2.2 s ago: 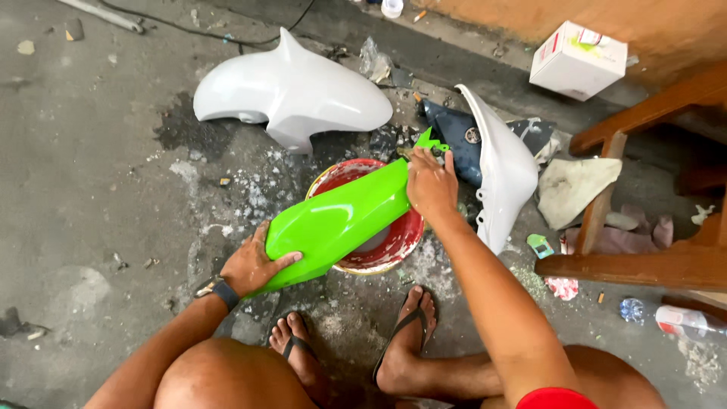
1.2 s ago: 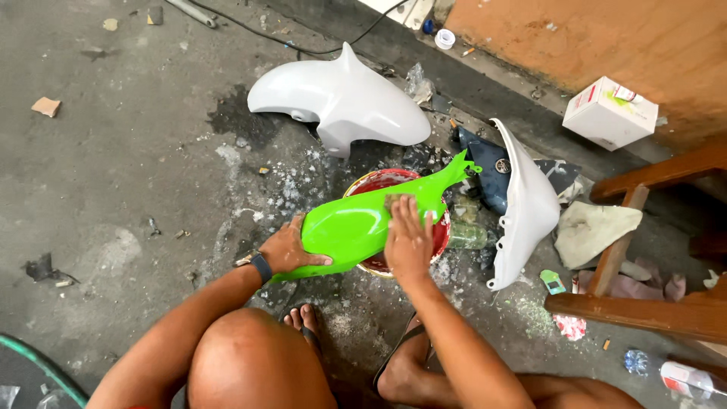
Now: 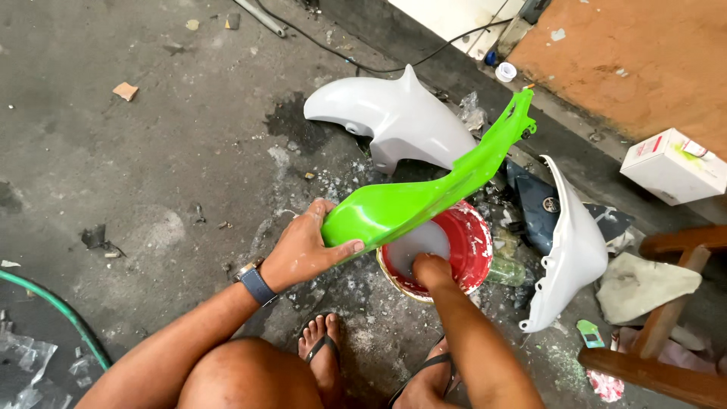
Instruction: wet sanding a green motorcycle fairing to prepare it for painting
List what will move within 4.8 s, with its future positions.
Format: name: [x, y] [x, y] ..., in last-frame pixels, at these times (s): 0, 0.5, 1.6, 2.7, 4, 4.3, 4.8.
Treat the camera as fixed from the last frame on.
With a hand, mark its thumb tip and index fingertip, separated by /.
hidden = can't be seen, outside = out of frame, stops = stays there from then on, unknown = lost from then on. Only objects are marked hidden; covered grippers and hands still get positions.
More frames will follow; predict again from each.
green motorcycle fairing: [420, 200] [417, 201] [459, 233] [467, 235] stops
dark piece of sandpaper: [424, 254] [401, 259] [474, 230] [459, 261] [439, 239] [444, 233] [450, 223]
left hand: [361, 245]/[339, 215] [364, 254]/[345, 211] [427, 225]/[405, 233] [419, 229]/[410, 239] [412, 236]/[406, 247] [418, 234]/[414, 248] [419, 232]/[417, 250]
right hand: [423, 266]/[423, 268] [405, 260]/[404, 261] [472, 248]/[473, 226] [461, 279]/[460, 256] [445, 259]/[437, 236] [436, 274]/[426, 256] [458, 237]/[451, 221]

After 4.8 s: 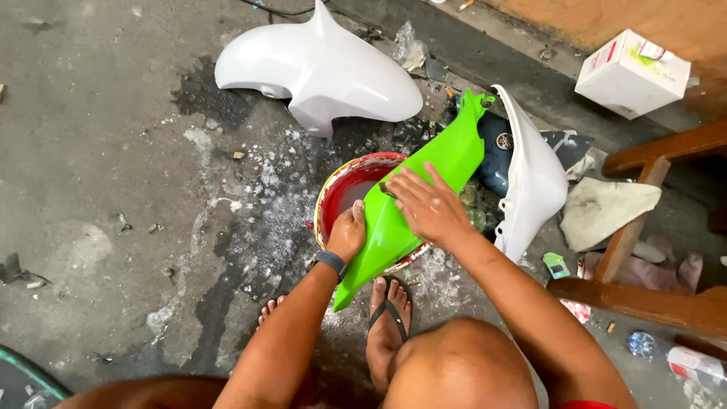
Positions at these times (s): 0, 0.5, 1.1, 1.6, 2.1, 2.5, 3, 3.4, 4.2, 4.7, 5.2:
dark piece of sandpaper: [386, 187] [386, 190] [385, 194] [363, 243] [404, 186] [413, 187] [424, 183] [443, 175] [429, 208] [430, 211] [430, 193]
left hand: [360, 200]/[365, 218] [366, 199]/[372, 217] [368, 197]/[373, 218] [369, 199]/[373, 219] [364, 196]/[371, 215] [363, 199]/[367, 215] [364, 196]/[365, 212] [360, 198]/[363, 214] [385, 200]/[368, 191] [416, 227]/[372, 183] [415, 228]/[371, 187]
right hand: [394, 202]/[388, 184] [375, 247]/[365, 229] [391, 214]/[385, 193] [374, 255]/[362, 243] [412, 206]/[403, 183] [419, 210]/[416, 183] [424, 205]/[428, 181] [443, 191]/[447, 172] [429, 226]/[433, 204] [431, 230]/[433, 208] [429, 213]/[435, 191]

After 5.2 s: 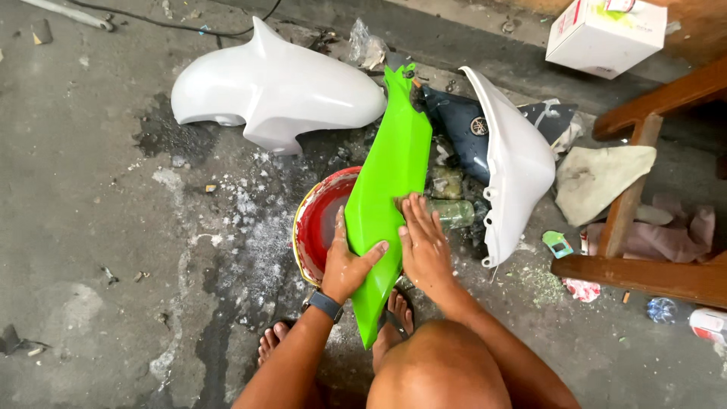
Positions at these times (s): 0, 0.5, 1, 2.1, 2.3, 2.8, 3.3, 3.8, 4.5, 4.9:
dark piece of sandpaper: [401, 203] [392, 198] [394, 208] [404, 186] [396, 248] [394, 245] [394, 226] [392, 137] [404, 180] [417, 122]
right hand: [403, 225]/[407, 200] [393, 222]/[396, 195] [398, 231]/[400, 203] [402, 212]/[406, 184] [398, 276]/[397, 245] [399, 272]/[396, 242] [399, 251]/[399, 221] [394, 157]/[397, 135] [402, 202]/[406, 179] [414, 136]/[421, 119]

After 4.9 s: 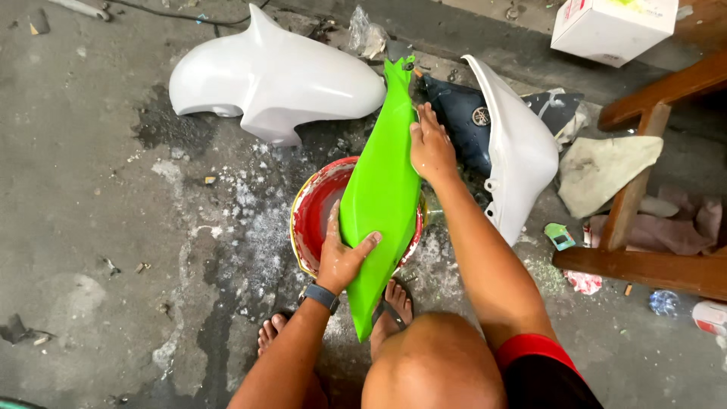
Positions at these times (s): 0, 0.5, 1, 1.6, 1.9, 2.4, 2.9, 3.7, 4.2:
green motorcycle fairing: [384, 187] [384, 188] [384, 181] [315, 172] [317, 183] [357, 187] [367, 195] stops
dark piece of sandpaper: [417, 109] [417, 132] [394, 236] [359, 218] [377, 214] [405, 209] [420, 186] [434, 178] [386, 204]
left hand: [382, 232]/[338, 198] [384, 231]/[339, 196] [381, 228]/[339, 196] [288, 229]/[260, 200] [293, 232]/[266, 196] [324, 228]/[308, 192] [334, 268]/[306, 230] [315, 292]/[306, 251] [319, 291]/[307, 250]
right hand: [413, 124]/[420, 106] [414, 151]/[421, 130] [397, 265]/[395, 234] [373, 228]/[367, 229] [352, 228]/[352, 228] [414, 201]/[411, 193] [414, 177]/[432, 169] [445, 200]/[446, 174] [396, 231]/[386, 206]

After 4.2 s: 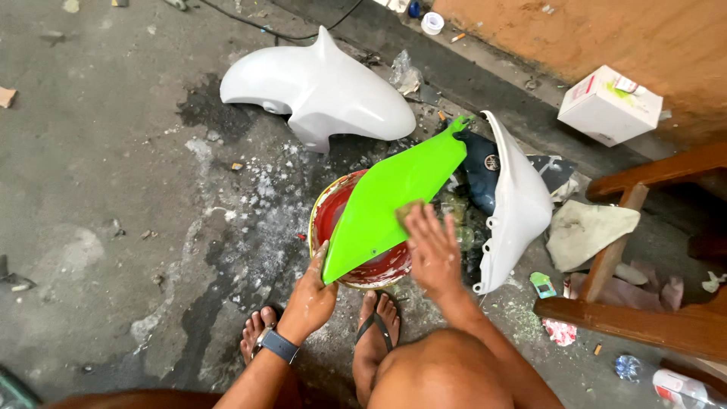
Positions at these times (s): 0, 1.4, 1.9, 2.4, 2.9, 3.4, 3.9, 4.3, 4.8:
dark piece of sandpaper: [408, 214] [349, 256] [378, 210] [364, 207] [340, 248] [375, 178] [351, 240] [381, 232] [407, 222]
right hand: [412, 239]/[407, 215] [365, 286]/[347, 265] [386, 229]/[374, 217] [373, 223]/[358, 211] [353, 269]/[337, 254] [384, 199]/[376, 184] [362, 264]/[344, 246] [386, 263]/[377, 239] [412, 251]/[405, 225]

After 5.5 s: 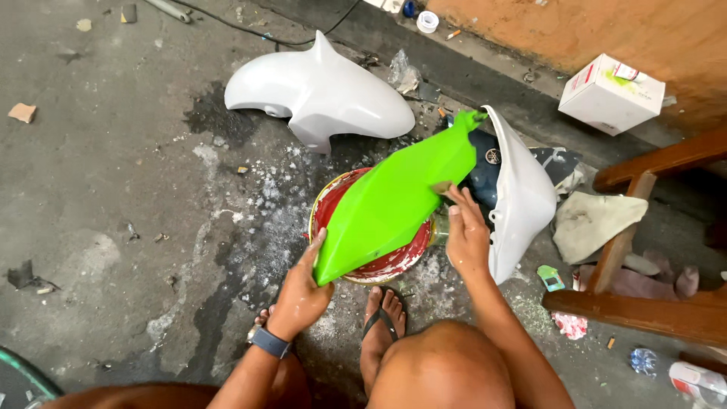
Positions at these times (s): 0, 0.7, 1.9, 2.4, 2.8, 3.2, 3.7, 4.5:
green motorcycle fairing: [389, 198] [361, 209] [306, 197] [320, 207] [327, 224] [332, 240] [347, 246] [340, 253]
dark piece of sandpaper: [442, 187] [418, 135] [355, 208] [351, 234] [348, 253] [407, 191] [393, 188] [384, 207]
left hand: [326, 288]/[326, 227] [187, 270]/[228, 200] [275, 199]/[294, 227] [281, 210]/[295, 233] [308, 210]/[304, 228] [333, 201]/[348, 231] [340, 216]/[365, 223] [361, 290]/[333, 253]
right hand: [455, 208]/[446, 192] [438, 121]/[429, 130] [364, 205]/[365, 206] [358, 245]/[362, 240] [340, 245]/[347, 244] [413, 185]/[417, 173] [402, 181]/[403, 171] [386, 201]/[383, 196]

